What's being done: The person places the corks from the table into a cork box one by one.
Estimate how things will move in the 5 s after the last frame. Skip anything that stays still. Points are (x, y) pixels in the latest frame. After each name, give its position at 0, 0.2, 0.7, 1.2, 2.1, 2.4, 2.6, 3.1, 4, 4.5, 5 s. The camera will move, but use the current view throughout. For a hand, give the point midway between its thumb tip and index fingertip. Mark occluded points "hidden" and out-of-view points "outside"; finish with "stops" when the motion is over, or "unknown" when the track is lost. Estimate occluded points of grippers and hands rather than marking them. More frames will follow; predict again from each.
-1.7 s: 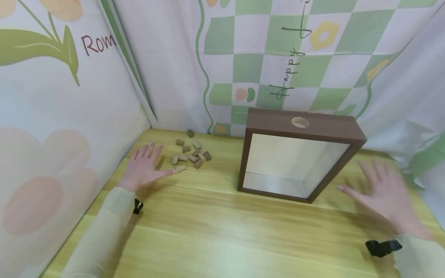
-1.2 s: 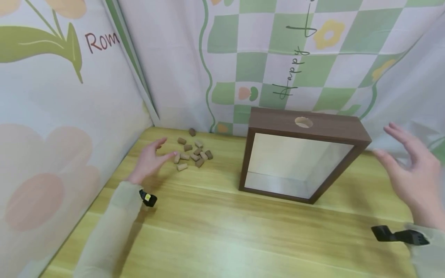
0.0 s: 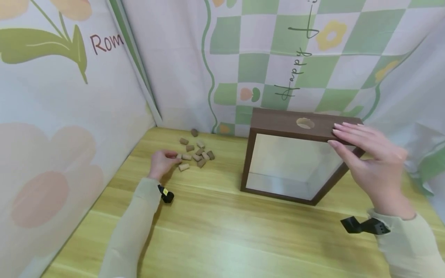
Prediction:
light tan cork: (179, 158) (178, 157) (178, 144) (195, 129) (241, 99) (265, 99) (281, 99) (304, 114) (281, 163) (269, 188) (269, 188)
left hand: (189, 157) (188, 157) (186, 143) (202, 129) (246, 100) (270, 98) (286, 98) (312, 107) (275, 100) (217, 116) (197, 148)

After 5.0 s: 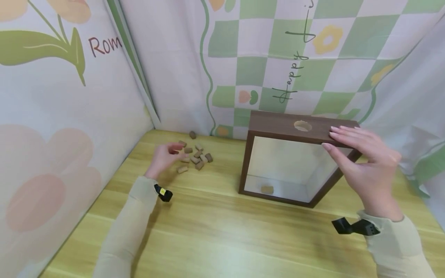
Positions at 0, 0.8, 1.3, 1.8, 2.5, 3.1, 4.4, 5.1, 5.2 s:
light tan cork: (186, 160) (185, 159) (185, 159) (184, 145) (200, 127) (218, 120) (291, 106) (303, 116) (302, 119)
left hand: (195, 150) (194, 158) (193, 158) (192, 144) (207, 129) (224, 121) (293, 106) (309, 113) (310, 115)

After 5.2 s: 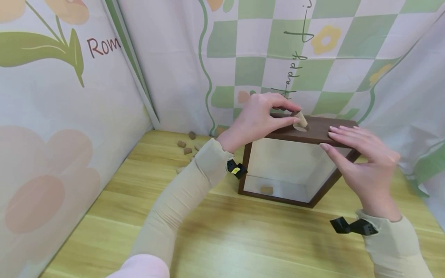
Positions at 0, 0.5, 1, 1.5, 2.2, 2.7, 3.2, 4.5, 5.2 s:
light tan cork: (301, 119) (278, 151) (255, 184) stops
pale beige cork: (179, 169) (179, 169) (179, 169) (179, 169) (179, 169) (181, 169) (181, 169) (217, 121) (256, 108)
left hand: (308, 115) (304, 107) (267, 103) (227, 121) (195, 158) (192, 169) (190, 169) (223, 120) (259, 108)

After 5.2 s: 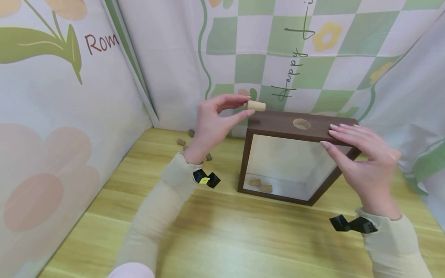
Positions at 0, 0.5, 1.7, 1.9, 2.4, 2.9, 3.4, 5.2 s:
pale beige cork: (257, 106) (293, 106) (255, 171) (250, 180) stops
left hand: (259, 106) (298, 104) (283, 95) (263, 97) (221, 114) (204, 144) (202, 155) (199, 151)

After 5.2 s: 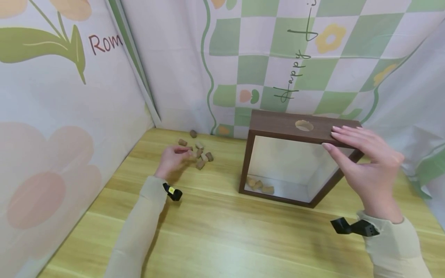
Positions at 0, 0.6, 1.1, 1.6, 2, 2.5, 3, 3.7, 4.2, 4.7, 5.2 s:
tan cork: (193, 154) (201, 136) (220, 120) (242, 111) (270, 111) (302, 113) (285, 142) (263, 179) stops
left hand: (201, 151) (210, 134) (225, 120) (246, 111) (275, 109) (309, 109) (314, 114) (272, 99) (230, 112) (213, 138) (211, 160)

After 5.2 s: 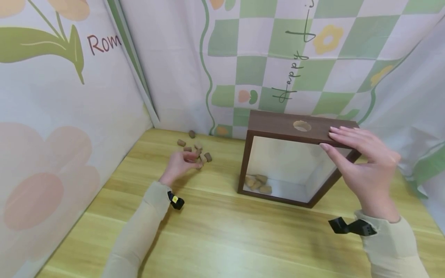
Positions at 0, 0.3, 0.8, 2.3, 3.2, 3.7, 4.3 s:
brown cork: (200, 164) (200, 164) (199, 164) (214, 131) (260, 108) (294, 109) (305, 121)
left hand: (209, 161) (210, 164) (209, 165) (221, 131) (264, 107) (300, 106) (313, 115)

